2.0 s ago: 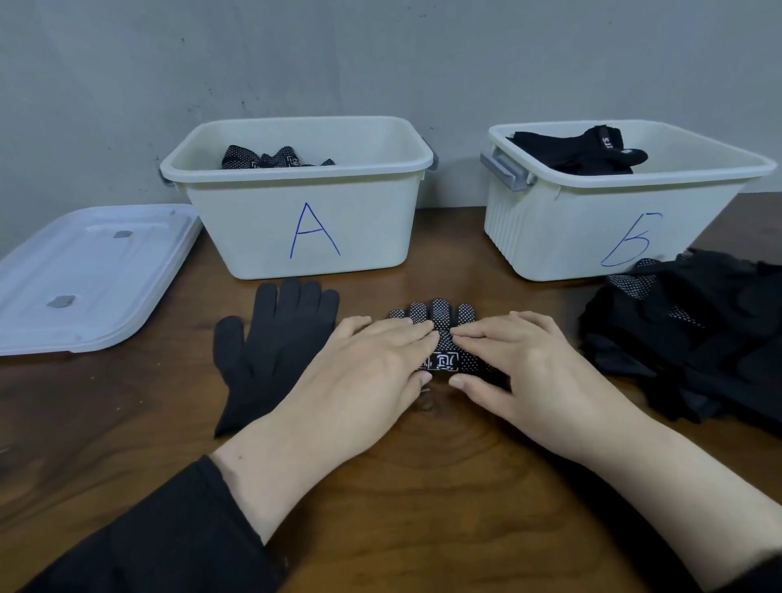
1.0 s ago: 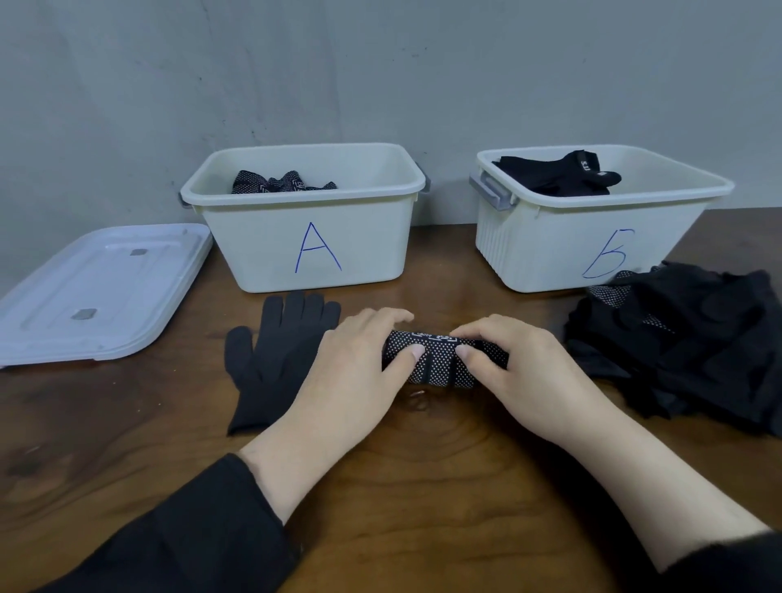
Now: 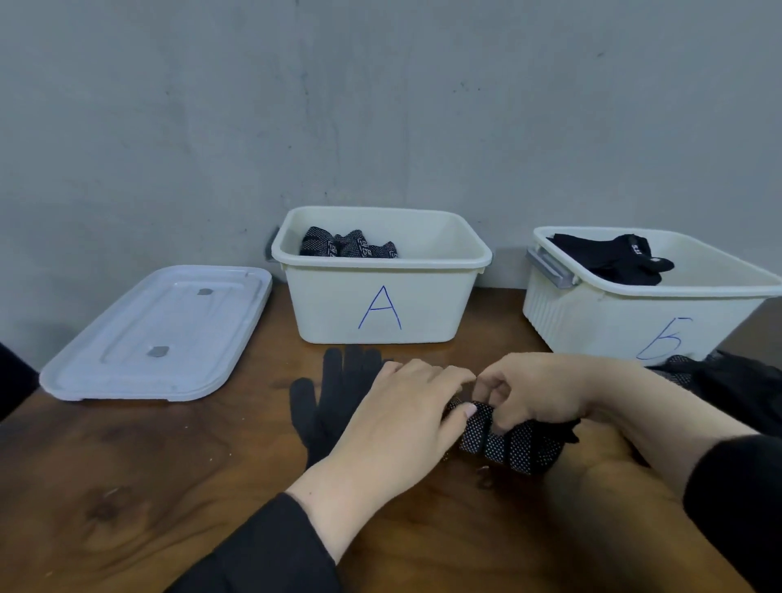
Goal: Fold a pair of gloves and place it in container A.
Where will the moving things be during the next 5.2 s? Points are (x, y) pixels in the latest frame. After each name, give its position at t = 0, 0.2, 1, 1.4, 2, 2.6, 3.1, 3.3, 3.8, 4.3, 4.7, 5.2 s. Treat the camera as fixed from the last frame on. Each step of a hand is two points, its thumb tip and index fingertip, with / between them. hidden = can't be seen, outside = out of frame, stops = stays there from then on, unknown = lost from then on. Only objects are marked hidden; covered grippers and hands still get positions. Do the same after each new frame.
rolled pair of black dotted gloves: (507, 438) (493, 332) (388, 248) (384, 240) stops
black dotted glove: hidden hidden hidden hidden hidden outside outside outside outside (651, 423) (483, 385) (470, 428)
left hand: (474, 395)/(477, 368) (392, 322)/(397, 312) (316, 272)/(321, 253) (321, 275)/(320, 250) (510, 347)/(513, 314) (567, 411)/(590, 395) (607, 429)/(622, 407) (608, 430)/(621, 406) (610, 416)/(618, 390) (531, 414)/(531, 387) (362, 394)/(373, 379) (381, 427)/(385, 424)
right hand: (489, 432)/(476, 415) (492, 326)/(480, 317) (390, 248)/(400, 247) (393, 237)/(408, 247) (536, 383)/(518, 381) (643, 457)/(624, 456) outside outside outside (603, 346)/(630, 367) (516, 352)/(522, 390) (506, 415)/(486, 410)

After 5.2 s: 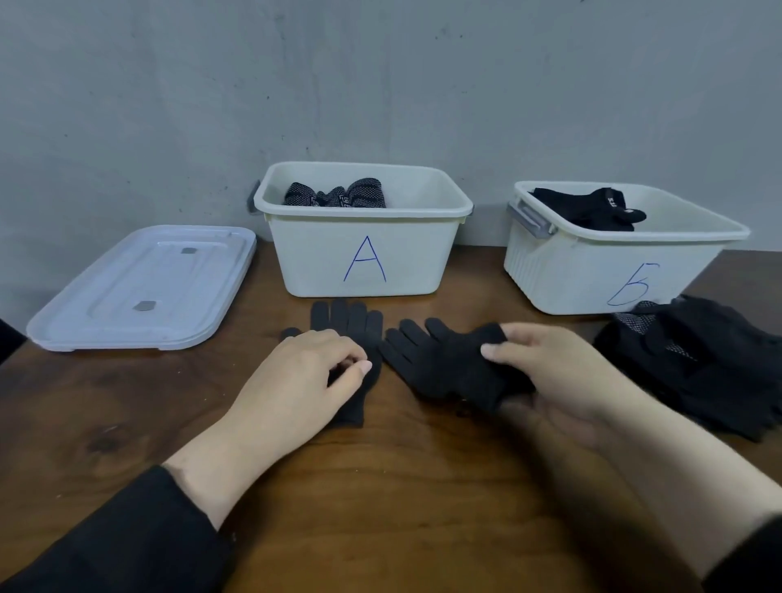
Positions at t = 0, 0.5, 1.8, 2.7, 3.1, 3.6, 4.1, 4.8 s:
black dotted glove: (351, 336) (351, 336) (351, 336) (345, 353) (347, 342) (477, 331) (482, 324) (504, 294)
black dotted glove: (450, 362) (450, 359) (457, 368) (464, 382) stops
left hand: (366, 361)/(370, 361) (359, 353)/(367, 344) (368, 364)/(368, 355) (353, 415)/(332, 400) (348, 384)/(334, 390) (475, 308)/(485, 317) (408, 369)/(431, 362) (397, 358)/(417, 354)
right hand: (482, 349)/(465, 346) (479, 356)/(482, 350) (432, 308)/(428, 304) (445, 361)/(440, 368) (458, 360)/(445, 363) (498, 313)/(470, 312) (530, 307)/(514, 293) (517, 220)/(509, 231)

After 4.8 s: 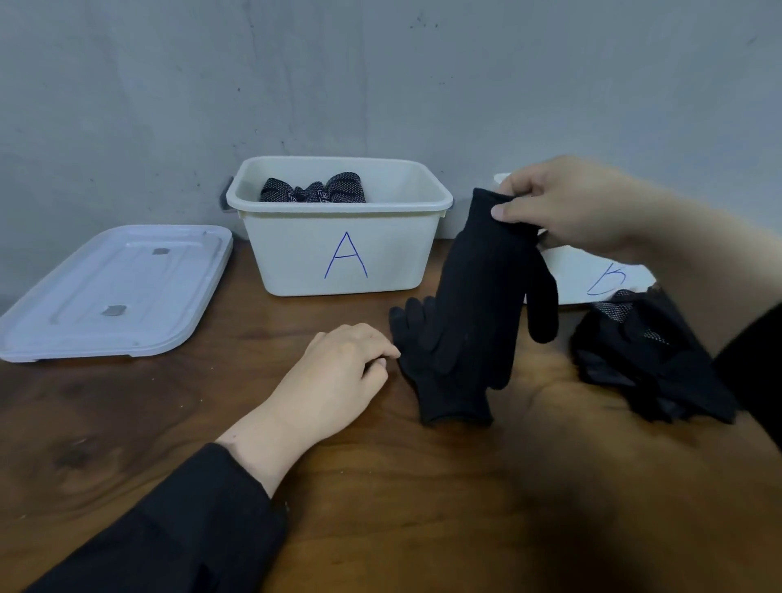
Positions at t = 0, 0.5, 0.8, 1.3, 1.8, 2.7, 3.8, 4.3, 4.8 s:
black dotted glove: (486, 287) (436, 339) (441, 345) (441, 346) (436, 349) (448, 352) (438, 337) (437, 336) (446, 344)
left hand: (381, 356)/(400, 351) (373, 347)/(391, 342) (390, 360)/(407, 342) (389, 336)/(415, 310) (382, 338)/(402, 318) (461, 421)/(454, 369) (429, 364)/(435, 352) (434, 378)/(436, 339) (427, 353)/(432, 353)
right hand: (497, 212)/(489, 224) (451, 387)/(435, 374) (454, 397)/(440, 391) (455, 406)/(438, 395) (455, 409)/(437, 401) (478, 396)/(476, 391) (457, 362)/(449, 359) (463, 366)/(449, 345) (469, 359)/(461, 357)

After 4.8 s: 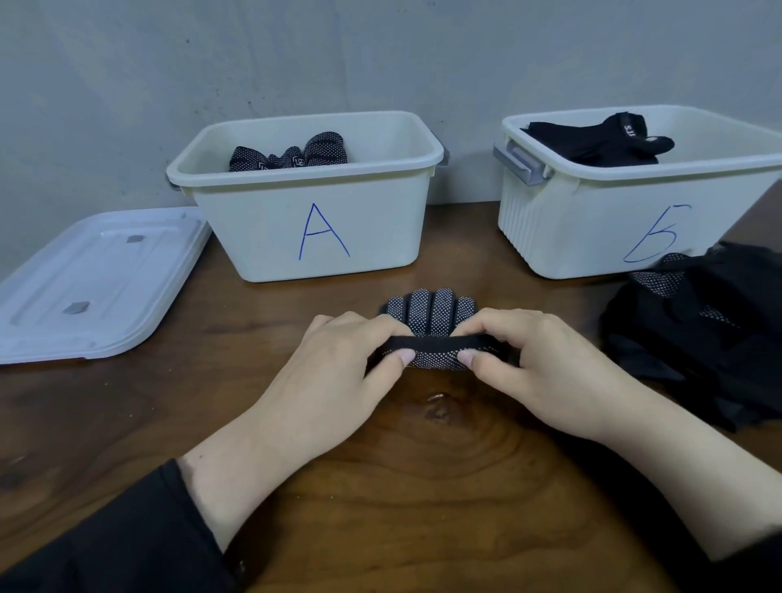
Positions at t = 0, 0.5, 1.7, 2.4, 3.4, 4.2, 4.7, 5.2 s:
black dotted glove: (431, 336) (433, 330) (442, 338) (434, 337) (326, 97) (241, 155) stops
left hand: (408, 348)/(416, 347) (422, 319)/(416, 288) (412, 333)/(419, 312) (410, 323)/(426, 299) (213, 210)/(202, 169) (208, 216)/(189, 166) (265, 231)/(264, 190) (531, 320)/(545, 262)
right hand: (460, 354)/(451, 352) (462, 333)/(445, 315) (468, 333)/(460, 327) (435, 322)/(428, 322) (354, 93)/(349, 99) (244, 151)/(277, 158) (343, 117)/(338, 145) (581, 363)/(565, 344)

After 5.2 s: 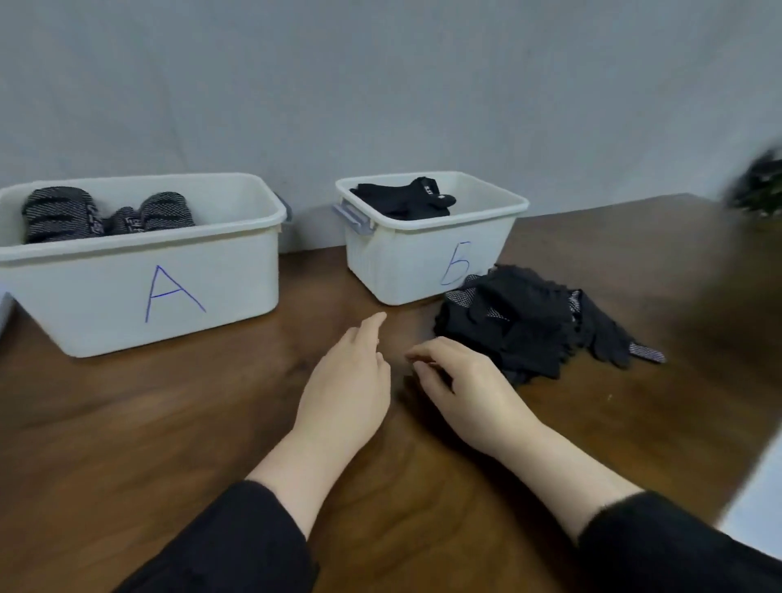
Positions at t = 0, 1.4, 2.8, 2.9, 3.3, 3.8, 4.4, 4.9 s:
black dotted glove: (519, 306) (487, 269) (330, 279) (303, 247) (303, 374) stops
black dotted glove: hidden hidden hidden hidden (525, 296) (525, 296) (525, 296) (545, 287)
left hand: (376, 341)/(379, 294) (403, 316)/(384, 272) (169, 324)/(194, 325) (165, 323)/(189, 326) (203, 345)/(222, 334) (322, 398)/(316, 402) (435, 366)/(435, 356) (411, 360)/(414, 349)
right hand: (417, 367)/(404, 354) (501, 225)/(499, 250) (306, 196)/(304, 208) (304, 197)/(297, 205) (329, 424)/(313, 390) (350, 395)/(340, 385) (531, 311)/(520, 287) (539, 276)/(541, 275)

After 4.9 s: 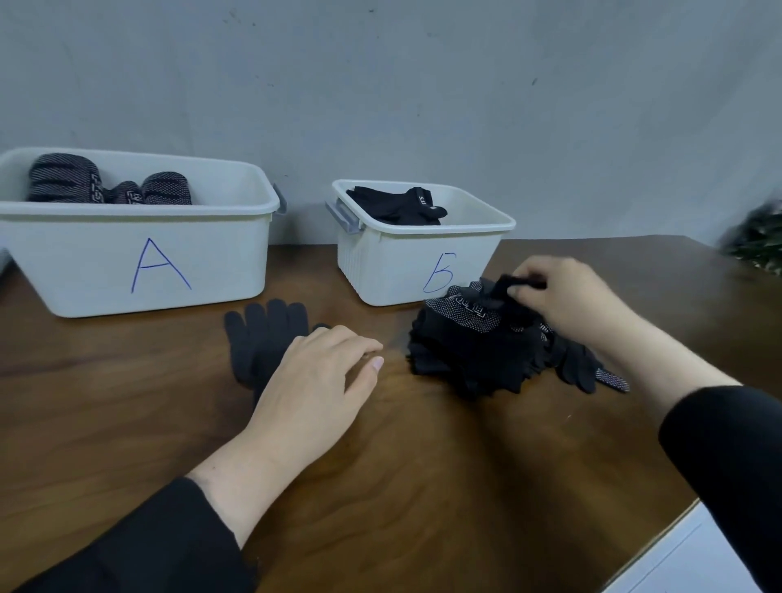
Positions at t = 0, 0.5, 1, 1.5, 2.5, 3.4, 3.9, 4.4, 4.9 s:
black dotted glove: (516, 303) (459, 281) (327, 278) (247, 296) (277, 346) (272, 352) (267, 350) (267, 341) (271, 339)
left hand: (375, 354)/(382, 345) (281, 322)/(292, 312) (182, 318)/(199, 314) (174, 316)/(190, 310) (277, 382)/(285, 382) (263, 406)/(270, 399) (263, 391)/(270, 389) (266, 366)/(259, 309) (262, 364)/(269, 356)
right hand: (512, 292)/(515, 292) (488, 191)/(465, 204) (344, 203)/(351, 203) (279, 326)/(270, 319) (327, 370)/(317, 362) (303, 414)/(297, 389) (304, 389)/(305, 381) (300, 356)/(297, 330) (298, 367)/(291, 361)

